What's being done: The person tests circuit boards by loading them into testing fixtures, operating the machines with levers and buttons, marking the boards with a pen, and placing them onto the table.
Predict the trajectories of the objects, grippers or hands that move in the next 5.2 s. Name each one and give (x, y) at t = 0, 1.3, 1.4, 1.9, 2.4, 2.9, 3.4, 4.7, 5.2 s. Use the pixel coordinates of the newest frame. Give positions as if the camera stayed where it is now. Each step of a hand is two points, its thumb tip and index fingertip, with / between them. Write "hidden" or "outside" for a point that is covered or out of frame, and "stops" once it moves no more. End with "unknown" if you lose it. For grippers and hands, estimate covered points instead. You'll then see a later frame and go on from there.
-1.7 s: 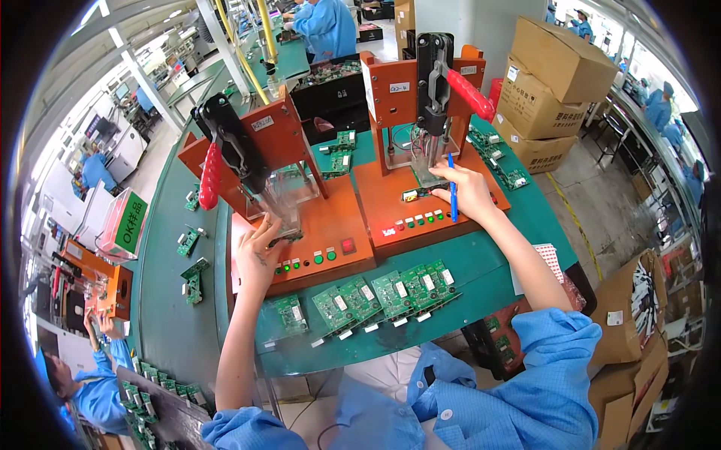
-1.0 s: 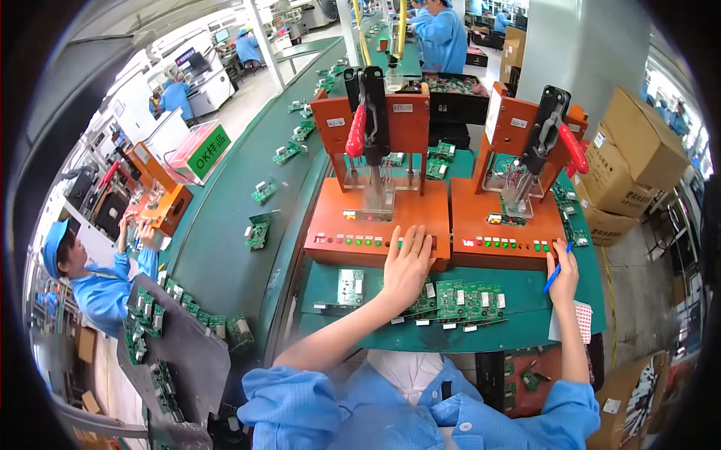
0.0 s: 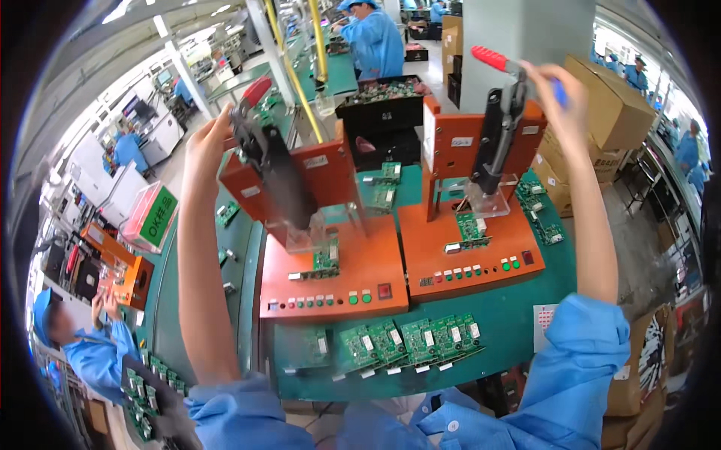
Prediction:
blue pen: (560, 92) (503, 351) (518, 351) (517, 253) (523, 241) (530, 60) (565, 217) (535, 275) (517, 274)
red-handled clamp lever: (256, 92) (258, 93) (258, 93) (258, 93) (258, 93) (258, 93) (228, 94) (261, 219) (261, 219)
red-handled clamp lever: (491, 58) (488, 58) (488, 58) (488, 58) (488, 58) (495, 59) (542, 171) (536, 169) (536, 169)
green circuit board: (326, 259) (326, 259) (326, 259) (326, 259) (326, 259) (326, 259) (326, 259) (326, 259) (393, 257)
green circuit board: (317, 345) (312, 345) (303, 354) (322, 262) stops
green circuit board: (465, 332) (466, 331) (479, 336) (480, 231) (472, 230) (478, 231) stops
left hand: (223, 125)/(227, 122) (301, 380)/(294, 367) (291, 384)/(284, 372) (299, 292)/(298, 280) (302, 279)/(303, 265) (220, 193)/(219, 184) (213, 84)/(236, 74) (388, 305)/(388, 280) (397, 276)/(395, 267)
right hand: (526, 70)/(531, 83) (484, 356)/(485, 344) (495, 354)/(496, 345) (491, 246)/(491, 244) (499, 232)/(499, 230) (507, 51)/(504, 59) (530, 192)/(537, 171) (524, 255)/(523, 251) (508, 240)/(494, 229)

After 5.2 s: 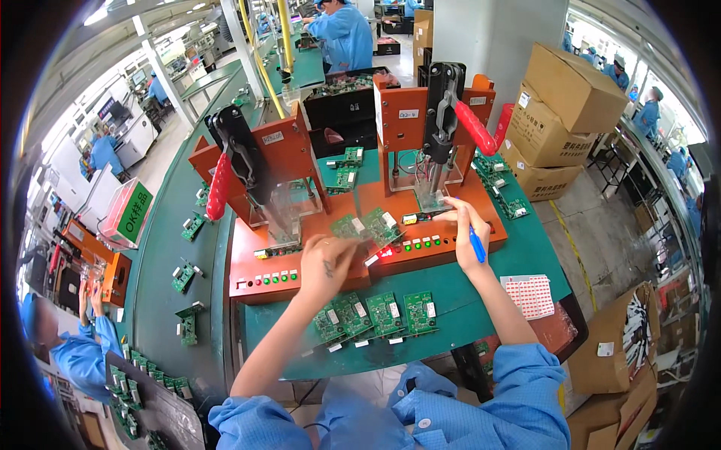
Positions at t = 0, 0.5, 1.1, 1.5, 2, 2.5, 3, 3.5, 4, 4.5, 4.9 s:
blue pen: (474, 241) (429, 204) (413, 209) (404, 211) (448, 225) (445, 239) (492, 271) (522, 292) (550, 382) (539, 416) (515, 301)
green circuit board: (350, 231) (353, 226) (352, 224) (353, 223) (236, 318) outside hidden hidden hidden hidden hidden
green circuit board: (383, 227) (382, 223) (380, 224) (380, 229) (256, 307) hidden hidden hidden hidden hidden hidden
green circuit board: (188, 324) (188, 324) (188, 324) (188, 324) (188, 324) (188, 324) (188, 351) (200, 317) (182, 300) (243, 308) (272, 334)
green circuit board: (185, 276) (185, 276) (185, 276) (185, 276) (185, 276) (185, 276) (185, 276) (182, 292) (185, 289) (268, 304) (292, 325)
left hand: (354, 249)/(353, 241) (373, 255)/(366, 244) (374, 256)/(367, 248) (378, 255)/(370, 244) (259, 350)/(239, 330) outside (180, 326)/(175, 342) (197, 288)/(190, 298) (181, 298)/(175, 295) (234, 343)/(231, 328) (296, 347)/(290, 327)
right hand: (461, 207)/(447, 199) (395, 190)/(395, 204) (378, 193)/(386, 212) (369, 199)/(377, 214) (423, 205)/(417, 215) (423, 221)/(421, 234) (471, 246)/(464, 257) (508, 266)/(500, 277) (531, 380)/(494, 352) outside (507, 275)/(500, 247)

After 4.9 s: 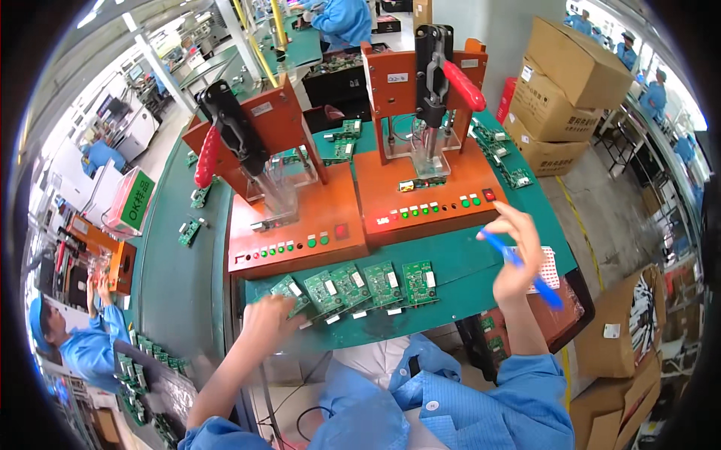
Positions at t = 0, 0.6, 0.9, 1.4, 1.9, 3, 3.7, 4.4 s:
blue pen: (520, 268) (478, 236) (474, 242) (474, 242) (476, 241) (445, 188) (444, 189) (453, 187)
left hand: (297, 319)/(290, 299) (348, 275)/(311, 235) (338, 271)/(308, 235) (345, 274)/(314, 242) (345, 273)/(313, 241) (268, 229)/(271, 210) stops
right hand: (511, 238)/(503, 209) (471, 215)/(471, 208) (469, 221)/(471, 207) (467, 224)/(470, 211) (469, 220)/(471, 208) (425, 187)/(435, 165) (424, 187)/(434, 165) (432, 186)/(440, 163)

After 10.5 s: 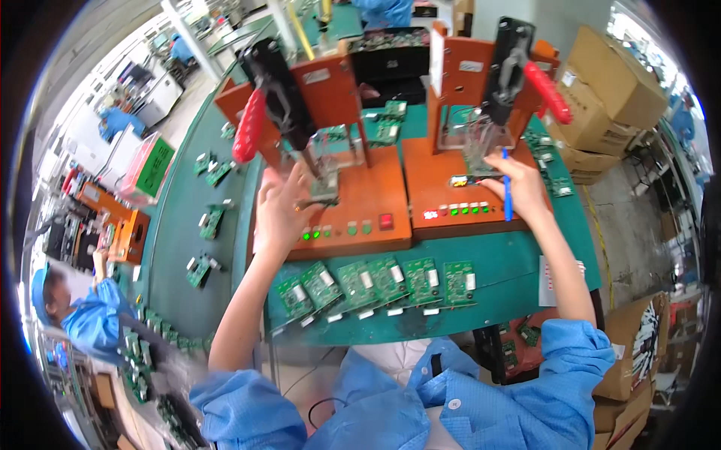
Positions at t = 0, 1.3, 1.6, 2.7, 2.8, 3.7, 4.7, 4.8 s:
blue pen: (507, 186) (480, 182) (479, 182) (499, 186) stops
right hand: (483, 183)/(485, 159) (466, 181)/(471, 160) (462, 186)/(467, 162) (480, 184)/(483, 161) stops

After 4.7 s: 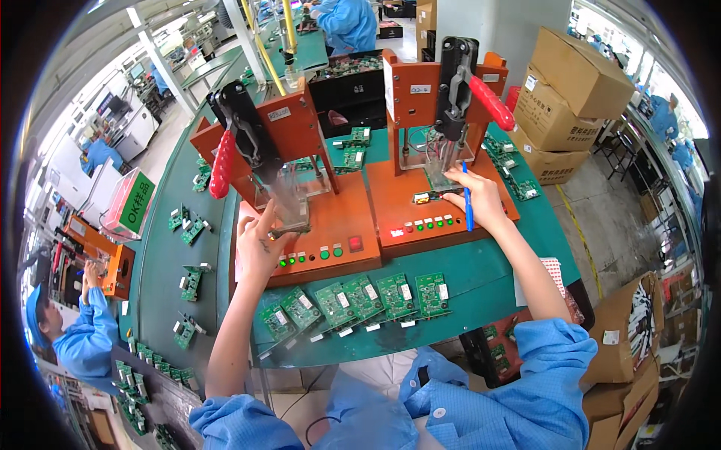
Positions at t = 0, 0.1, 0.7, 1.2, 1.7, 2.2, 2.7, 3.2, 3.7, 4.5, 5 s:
blue pen: (466, 197) (467, 197) (506, 238) (555, 41) (496, 204) (457, 207) (456, 313) (493, 308) (510, 241) (483, 201) (468, 202)
red-handled clamp lever: (222, 164) (222, 164) (222, 164) (194, 70) (224, 56) stops
red-handled clamp lever: (491, 102) (491, 102) (491, 102) (496, 33) (441, 12) stops
green circuit board: (292, 217) (292, 217) (292, 217) (292, 217) (292, 217) (328, 219) (349, 214) stops
green circuit board: (443, 180) (443, 180) (443, 180) (443, 180) (443, 180) (412, 186) (399, 200) stops
green circuit board: (433, 294) (433, 294) (433, 294) (433, 294) (433, 294) (433, 294) (436, 292) (448, 290) (478, 199) (442, 179) (441, 177)
green circuit board: (193, 282) (193, 282) (193, 282) (193, 282) (193, 282) (193, 282) (179, 294) (182, 302) (185, 309) (282, 224) (295, 214)
left hand: (290, 237)/(273, 201) (291, 237)/(274, 202) (363, 264)/(356, 237) (200, 55)/(215, 69) (259, 229)/(254, 219) (314, 239)/(305, 224) (209, 277)/(197, 292) (210, 275)/(194, 280) (207, 266)/(190, 271) (271, 251)/(269, 239) (276, 240)/(280, 226)
right hand: (446, 198)/(448, 173) (447, 198)/(449, 173) (496, 222)/(499, 206) outside/(482, 10) (475, 176)/(477, 171) (428, 197)/(429, 196) (435, 323)/(437, 305) (468, 306)/(468, 300) (489, 224)/(490, 220) (465, 195)/(464, 187) (450, 197)/(456, 196)

